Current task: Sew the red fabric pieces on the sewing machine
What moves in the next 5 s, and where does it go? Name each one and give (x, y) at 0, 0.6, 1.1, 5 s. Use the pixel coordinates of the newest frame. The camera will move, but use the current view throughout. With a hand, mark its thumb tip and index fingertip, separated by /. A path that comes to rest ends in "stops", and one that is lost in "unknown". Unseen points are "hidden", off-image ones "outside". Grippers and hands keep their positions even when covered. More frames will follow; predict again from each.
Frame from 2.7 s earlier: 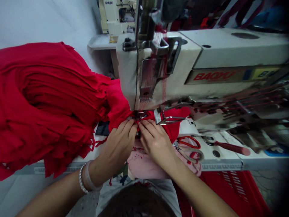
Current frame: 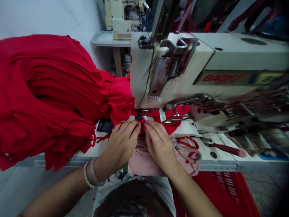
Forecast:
left hand: (136, 135)/(140, 124) (134, 135)/(140, 125) (134, 132)/(140, 123) (116, 150)/(125, 149)
right hand: (148, 133)/(143, 125) (146, 136)/(141, 128) (144, 132)/(141, 123) (240, 159)/(227, 158)

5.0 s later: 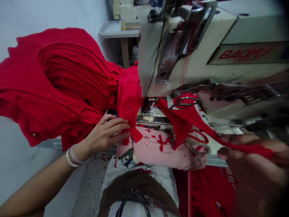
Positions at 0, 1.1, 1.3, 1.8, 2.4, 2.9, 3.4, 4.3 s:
red fabric piece: (129, 102) (127, 94) (128, 95) (128, 96) (128, 96) (129, 94) (128, 93) (124, 95)
red fabric piece: (185, 118) (179, 113) (180, 115) (179, 116) (182, 115) (182, 115) (181, 115) (164, 110)
left hand: (123, 137)/(131, 136) (140, 121)/(144, 113) (138, 123)/(145, 112) (139, 123)/(145, 113) (139, 121)/(144, 113) (139, 116)/(146, 112) (137, 116)/(146, 111) (113, 96)/(113, 95)
right hand: (256, 148)/(240, 147) (159, 125)/(153, 116) (155, 126)/(148, 116) (152, 126)/(147, 117) (151, 121)/(147, 112) (152, 116)/(146, 111) (152, 118)/(146, 111) (152, 123)/(147, 118)

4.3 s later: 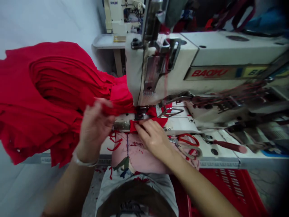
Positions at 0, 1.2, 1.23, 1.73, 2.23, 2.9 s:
red fabric piece: (156, 118) (163, 116) (163, 116) (164, 116) (165, 115) (164, 112)
left hand: (106, 107)/(106, 105) (134, 132)/(139, 124) (134, 132)/(139, 124) (133, 132)/(139, 122) (132, 130)/(138, 119) (133, 124)/(139, 119)
right hand: (145, 130)/(140, 126) (150, 129)/(143, 122) (149, 130)/(142, 123) (146, 132)/(141, 124) (143, 126)/(140, 118) (145, 124)/(139, 119)

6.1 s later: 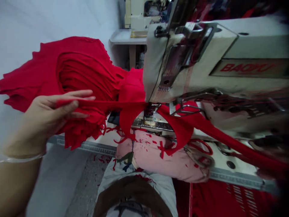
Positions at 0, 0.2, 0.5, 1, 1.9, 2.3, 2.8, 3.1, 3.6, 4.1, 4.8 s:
red fabric piece: (130, 102) (133, 95) (132, 97) (133, 97) (133, 97) (134, 97) (133, 93) (133, 92) (133, 93) (133, 95) (128, 99)
left hand: (82, 102)/(94, 95) (130, 107)/(139, 101) (141, 126)/(148, 119) (141, 127)/(148, 118) (141, 124)/(148, 117) (141, 123)/(149, 119) (139, 117)/(147, 116) (137, 115)/(147, 115) (137, 116)/(148, 115) (139, 119)/(148, 116) (101, 96)/(109, 99)

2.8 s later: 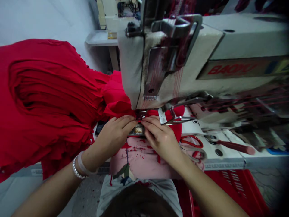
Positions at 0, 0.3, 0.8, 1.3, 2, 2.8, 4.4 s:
red fabric piece: (117, 101) (117, 100) (117, 101) (118, 103) (112, 110) (117, 104) (117, 103)
red fabric piece: (173, 124) (174, 123) (173, 123) (171, 124) (172, 125) (168, 121) (168, 117)
left hand: (128, 127)/(137, 123) (125, 125)/(136, 123) (126, 126)/(137, 122) (129, 129)/(138, 123) (76, 114)/(88, 114) (133, 136)/(138, 125) (131, 131)/(139, 123)
right hand: (146, 129)/(140, 123) (149, 129)/(141, 123) (149, 130)/(140, 121) (145, 133)/(139, 124) (178, 138)/(172, 131) (145, 134)/(143, 127) (145, 128)/(139, 124)

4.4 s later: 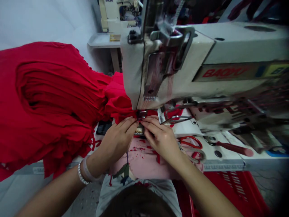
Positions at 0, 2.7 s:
red fabric piece: (167, 118) (175, 127)
left hand: (132, 130)/(139, 123) (110, 132)/(95, 131)
right hand: (145, 128)/(140, 124) (177, 133)/(181, 134)

